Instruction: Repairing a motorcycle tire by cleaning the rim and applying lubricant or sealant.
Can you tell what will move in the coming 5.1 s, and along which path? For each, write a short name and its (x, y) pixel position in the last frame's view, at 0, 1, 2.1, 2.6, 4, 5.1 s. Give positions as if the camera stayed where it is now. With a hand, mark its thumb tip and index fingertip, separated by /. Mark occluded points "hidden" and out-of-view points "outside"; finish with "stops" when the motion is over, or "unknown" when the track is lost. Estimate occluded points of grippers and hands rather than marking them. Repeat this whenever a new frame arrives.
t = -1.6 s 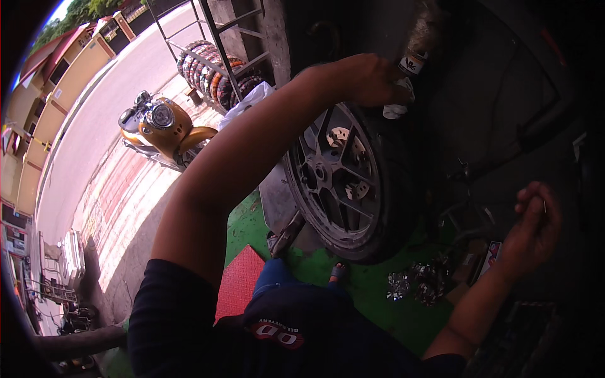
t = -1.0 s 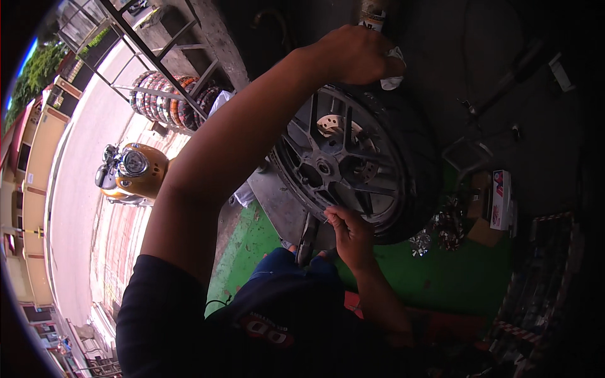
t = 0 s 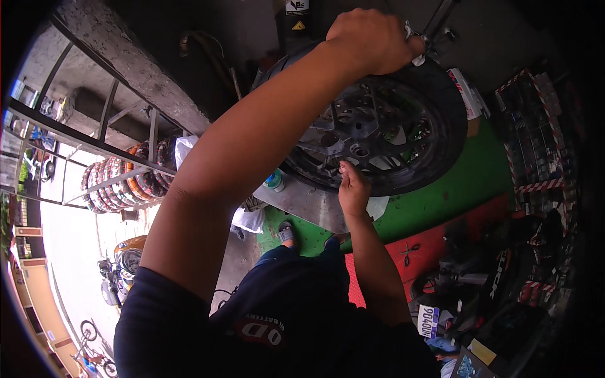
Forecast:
white rag: (416, 47) (423, 54) (428, 63) (431, 68) (430, 66) (406, 56)
left hand: (419, 45)/(387, 36) (425, 48)/(397, 43) (431, 60)/(398, 50) (427, 62)/(397, 59) (431, 64)/(397, 54) (415, 51)/(374, 45)
right hand: (345, 170)/(344, 161) (341, 170)/(343, 177) (339, 170)/(333, 176) (348, 169)/(341, 176) (347, 173)/(340, 179) (335, 166)/(328, 171)

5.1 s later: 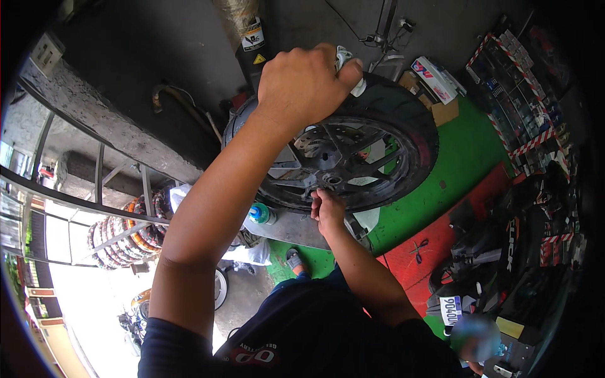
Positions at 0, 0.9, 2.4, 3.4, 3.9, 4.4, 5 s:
white rag: (351, 72) (333, 65) (310, 87) (326, 79) (332, 62) (308, 51) (249, 259)
green sealant bottle with blue cap: (262, 215) (262, 215) (262, 215) (262, 215) (262, 215) (261, 216) (265, 235)
black tire changer swing arm: hidden (534, 92) outside (363, 3) (169, 54) stops
left hand: (357, 65)/(320, 70) (333, 63)/(317, 55) (321, 83)/(304, 80) (331, 76)/(304, 77) (332, 62)/(315, 57) (315, 54)/(308, 35) (258, 255)/(253, 234)
right hand: (320, 189)/(314, 195) (318, 234)/(327, 237) outside (390, 27)/(398, 9) (316, 253)/(315, 226) (253, 217)/(253, 204) (269, 190)/(263, 174)

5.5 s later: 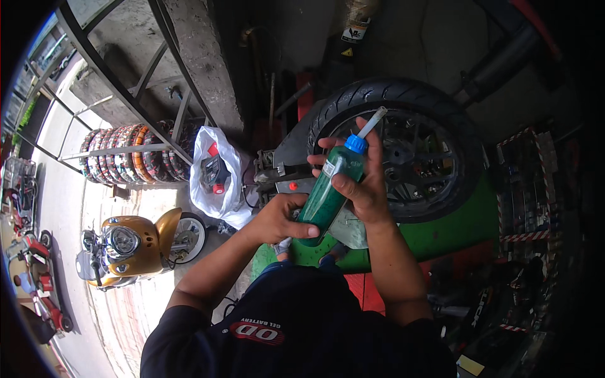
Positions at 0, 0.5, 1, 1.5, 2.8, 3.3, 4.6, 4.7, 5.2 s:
white rag: (282, 242) (267, 236) (212, 262) (210, 276) (209, 266) (211, 255) (206, 254) (207, 254) (200, 258)
green sealant bottle with blue cap: (330, 191) (321, 185) (273, 192) (261, 204) (276, 230) (278, 207) (270, 219) (269, 218) (268, 205)
left hand: (317, 232)/(320, 214) (266, 214)/(292, 208) (204, 241)/(219, 241) (199, 255)/(210, 254) (205, 241)/(211, 240) (210, 230)/(215, 230) (206, 227)/(210, 227) (207, 228)/(210, 228) (196, 232)/(201, 234)
right hand: (343, 171)/(356, 120) (327, 135)/(339, 105) (270, 162)/(271, 152) (252, 181)/(247, 181) (260, 187)/(249, 177) (272, 176)/(262, 169) (257, 185)/(257, 179) (257, 185)/(257, 179) (259, 178)/(258, 173)

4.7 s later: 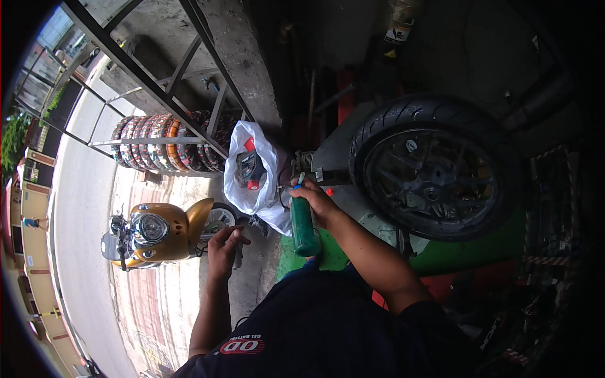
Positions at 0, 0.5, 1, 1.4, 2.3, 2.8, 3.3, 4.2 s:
green sealant bottle with blue cap: (302, 223) (303, 211) (326, 219) (323, 215) (334, 224) (337, 207) (332, 210) (354, 199)
left hand: (239, 231)/(242, 229) (228, 233)/(233, 234) (248, 236)/(250, 237) (247, 239)/(249, 242) (225, 229)/(234, 233) (230, 228)/(237, 233) (237, 229)/(246, 234) (232, 222)/(240, 227)
right hand: (293, 190)/(294, 183) (297, 185)/(296, 178) (312, 185)/(307, 183) (312, 188)/(308, 180) (317, 189)/(308, 181) (326, 180)/(319, 173) (322, 186)/(316, 175) (350, 193)/(368, 171)

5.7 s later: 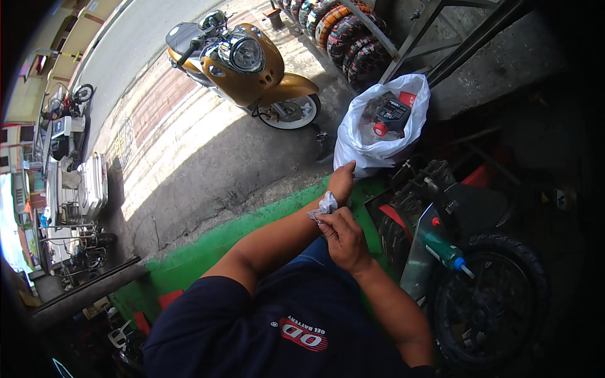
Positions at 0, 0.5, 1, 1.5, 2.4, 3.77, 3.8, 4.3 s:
white rag: (324, 207) (351, 218) (365, 208) (374, 197) hidden (384, 314) (384, 314) (393, 314)
green sealant bottle with blue cap: (442, 251) (442, 251) (442, 251) (442, 251) (442, 249) (406, 319) (406, 319) (411, 315)
left hand: (354, 161)/(354, 168) (337, 136)/(371, 140) (382, 176)/(385, 169) (379, 183)/(371, 185) (421, 247)/(437, 223) (391, 325)/(398, 310) (393, 325)/(398, 311) (406, 325)/(402, 315)
right hand: (324, 224)/(322, 215) (353, 206)/(345, 199) (369, 204)/(363, 201) (405, 265)/(412, 255) (469, 267)/(485, 252) (443, 305)/(453, 300) (443, 302)/(452, 297) (444, 295)/(448, 292)

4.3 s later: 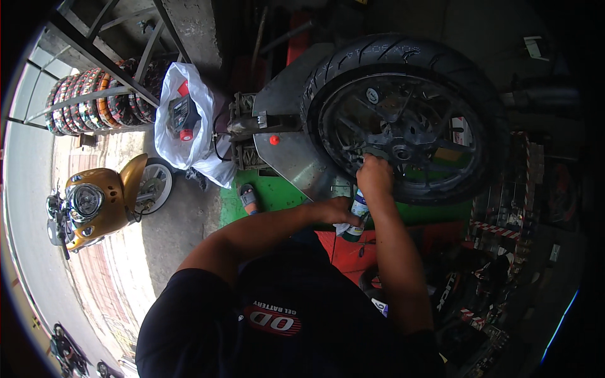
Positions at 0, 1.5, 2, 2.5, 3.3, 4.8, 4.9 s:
white rag: (343, 229) (357, 229) (380, 219) (383, 217) (384, 218) (382, 212) (378, 212)
green sealant bottle with blue cap: (357, 214) (368, 213) (392, 199) (394, 199) (392, 196) (386, 188) (389, 190)
left hand: (361, 226)/(355, 218) (377, 218)/(374, 219) (395, 189)/(401, 203) (392, 179)/(404, 196) (390, 177)/(404, 200) (358, 161)/(395, 180) (362, 159)/(396, 179)
right hand: (364, 167)/(366, 160) (360, 164)/(370, 153) (389, 229)/(412, 206) (392, 229)/(408, 204) (393, 231)/(402, 203) (395, 224)/(390, 196) (394, 225)/(393, 194)

